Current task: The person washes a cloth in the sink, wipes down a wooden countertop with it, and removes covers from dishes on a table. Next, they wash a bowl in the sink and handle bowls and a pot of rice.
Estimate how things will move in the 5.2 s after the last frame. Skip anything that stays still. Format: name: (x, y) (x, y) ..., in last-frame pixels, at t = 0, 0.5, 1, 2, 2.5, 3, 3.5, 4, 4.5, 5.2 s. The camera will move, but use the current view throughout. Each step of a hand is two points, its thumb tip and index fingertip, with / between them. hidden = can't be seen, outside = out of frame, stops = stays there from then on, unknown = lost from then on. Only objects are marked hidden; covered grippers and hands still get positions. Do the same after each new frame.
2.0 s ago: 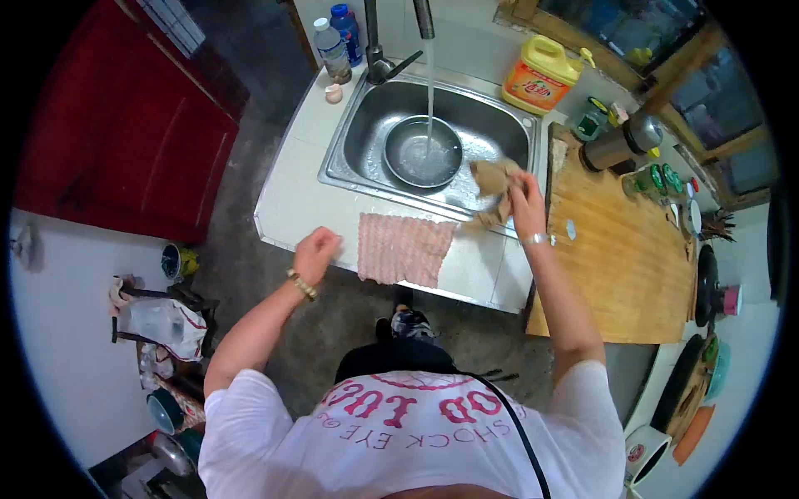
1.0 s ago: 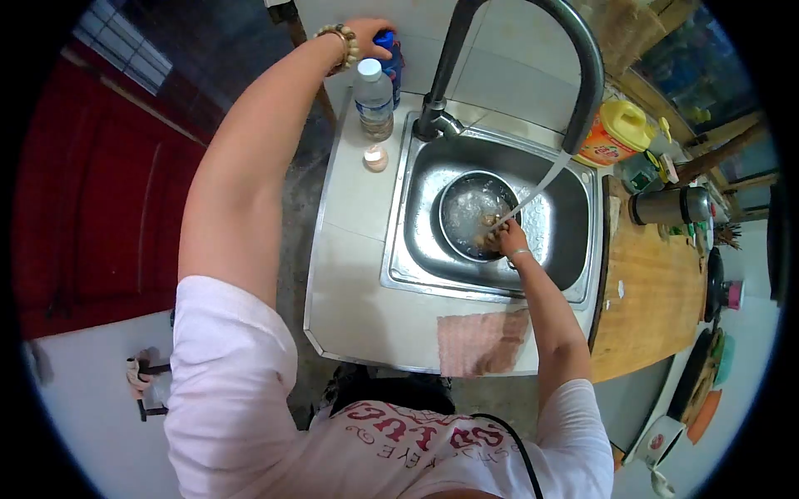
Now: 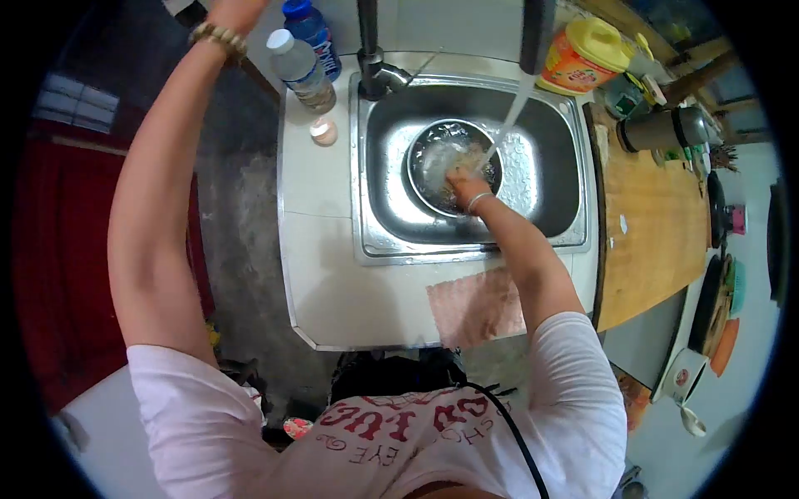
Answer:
brown cloth: (464, 163) (476, 187) (472, 183) (464, 185) (455, 164) (456, 172) (459, 184) (457, 181) (503, 174) (468, 201)
left hand: outside (601, 373)/(632, 363) (616, 434)/(654, 439) (472, 167)/(477, 163) (436, 156)/(437, 149) (451, 160)/(461, 166) (455, 158)/(457, 161) (443, 166)/(450, 172) (519, 175)/(510, 168) (448, 175)/(444, 189)
right hand: (457, 185)/(454, 171) (477, 204)/(481, 191) (469, 194)/(474, 184) (470, 167)/(468, 167) (467, 159)/(473, 157) (452, 177)/(453, 171) (471, 153)/(470, 153) (461, 184)/(461, 178) (508, 156)/(493, 160) (493, 177)/(477, 184)

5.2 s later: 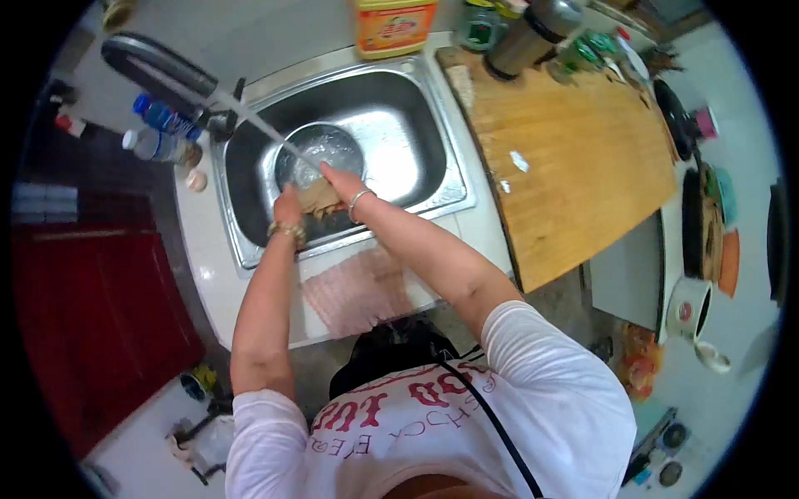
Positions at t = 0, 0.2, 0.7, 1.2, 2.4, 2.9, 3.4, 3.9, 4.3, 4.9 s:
brown cloth: (318, 197) (316, 188) (545, 158) (512, 128) (554, 216) (636, 150) (559, 174) (602, 108) (624, 95) (636, 117)
left hand: (292, 180)/(301, 193) (287, 192)/(301, 192) (534, 142)/(523, 110) (525, 147)/(513, 130) (530, 145)/(518, 132) (530, 144)/(520, 131) (524, 142)/(515, 127) (521, 146)/(512, 130) (523, 146)/(514, 130) (535, 145)/(524, 131)
right hand: (328, 167)/(320, 179) (337, 176)/(337, 160) (584, 196)/(605, 172) (515, 143)/(515, 115) (578, 237)/(582, 216) (642, 150)/(647, 142) (561, 200)/(560, 175) (614, 115)/(616, 102) (631, 95)/(634, 87) (638, 117)/(641, 107)

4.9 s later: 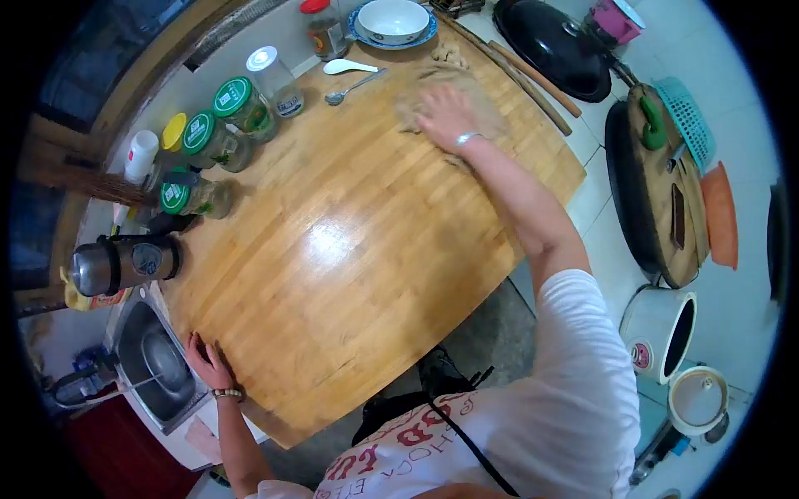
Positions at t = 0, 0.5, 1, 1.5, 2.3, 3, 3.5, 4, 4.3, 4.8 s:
brown cloth: (447, 102) (421, 108) (424, 106) (442, 95) (387, 110) (347, 122) (537, 130) (306, 311) (549, 146) (336, 357)
piece of ginger: (449, 55) (460, 54) (472, 48) stops
right hand: (423, 116)/(428, 89) (457, 63)/(472, 51) (410, 108)/(417, 83) (435, 109)/(441, 84) (369, 132)/(363, 112) (337, 138)/(329, 123) (519, 131)/(528, 117) (322, 333)/(302, 316) (536, 151)/(537, 141) (368, 385)/(354, 376)

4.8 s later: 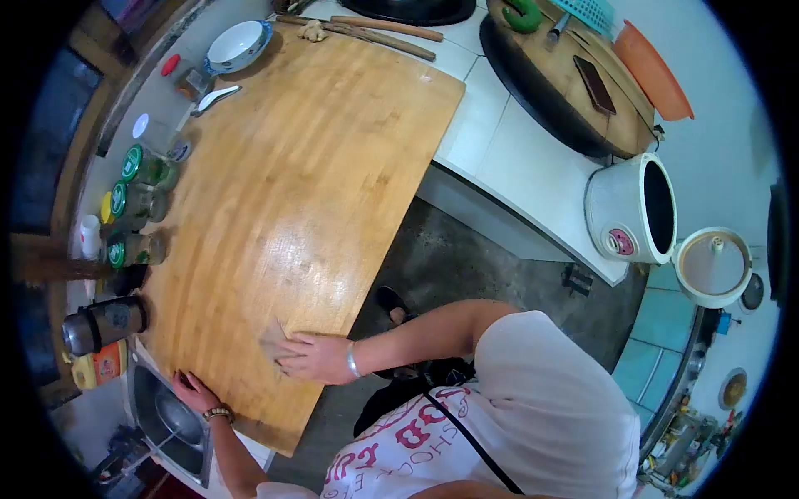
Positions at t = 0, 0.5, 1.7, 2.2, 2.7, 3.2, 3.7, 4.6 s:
brown cloth: (280, 346) (447, 73) (404, 63) (214, 275) (383, 119) (380, 155) (270, 430) (263, 434)
left hand: (187, 373)/(176, 371) (186, 373)/(176, 370) (186, 373)/(175, 370) (187, 374)/(178, 371) (188, 373)/(178, 371) (188, 374)/(178, 371) (223, 449)/(212, 444) (311, 476)/(309, 475)
right hand: (306, 361)/(288, 354) (443, 85)/(440, 76) (397, 75)/(400, 63) (223, 286)/(220, 280) (378, 134)/(375, 124) (374, 185)/(373, 160) (290, 447)/(273, 442) (262, 438)/(253, 439)

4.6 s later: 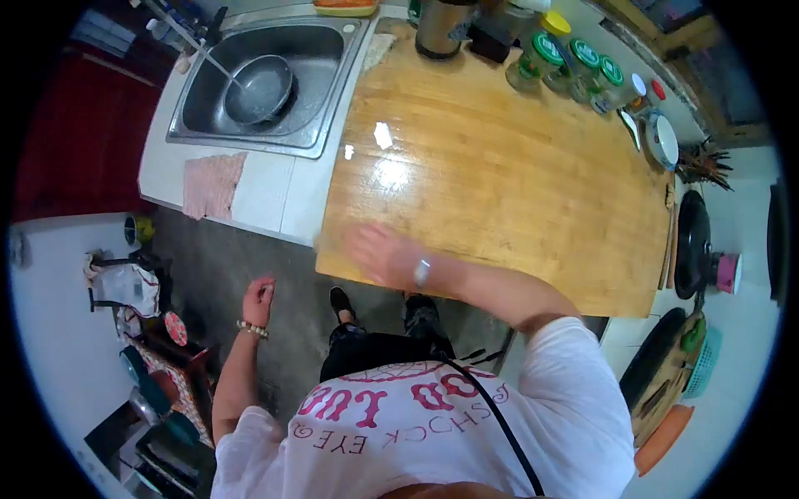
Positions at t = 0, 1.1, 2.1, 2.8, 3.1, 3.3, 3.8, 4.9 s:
brown cloth: (356, 241) (498, 282) (247, 92) (258, 111) (219, 92) (226, 82) (243, 88) (243, 84)
left hand: (269, 289)/(267, 285) (239, 339)/(243, 340) (173, 280)/(176, 278) (189, 112)/(199, 107) (238, 86)/(254, 84) (233, 87)/(242, 86) (244, 88)/(250, 88) (236, 78)/(245, 82)
right hand: (370, 251)/(358, 236) (471, 316)/(482, 284) (233, 23)/(236, 25) (268, 103)/(272, 96) (205, 97)/(214, 87) (229, 87)/(236, 82) (256, 83)/(265, 82) (261, 82)/(266, 82)

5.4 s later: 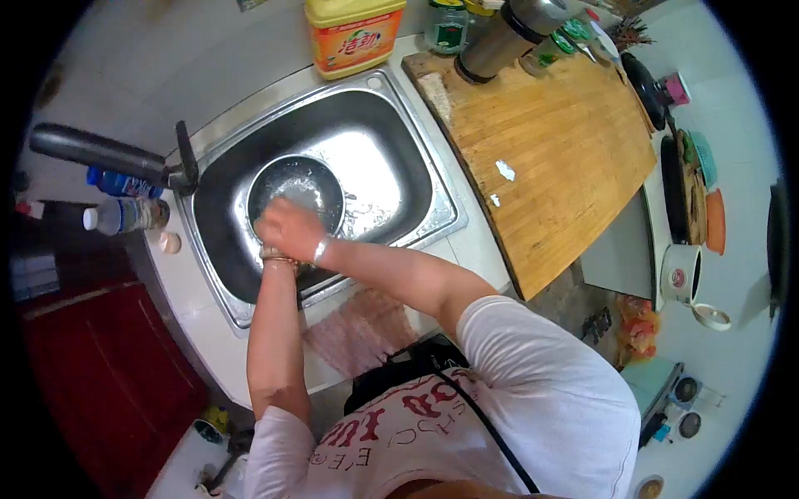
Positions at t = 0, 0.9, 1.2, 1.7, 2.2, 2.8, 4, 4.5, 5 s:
brown cloth: (275, 218) (281, 222) (308, 218) (287, 212) (344, 227) (567, 128) (620, 78) (628, 94) (630, 118)
left hand: (301, 208)/(299, 203) (275, 211)/(290, 208) (294, 208)/(297, 195) (288, 198)/(286, 198) (309, 218)/(315, 218) (509, 174)/(505, 153) (522, 167)/(513, 146) (522, 166)/(510, 146) (515, 168)/(507, 150)
right hand: (269, 229)/(271, 223) (290, 224)/(288, 220) (304, 185)/(293, 200) (274, 186)/(262, 199) (348, 213)/(340, 200) (534, 147)/(530, 125) (609, 81)/(608, 77) (619, 96)/(617, 85) (617, 120)/(621, 110)

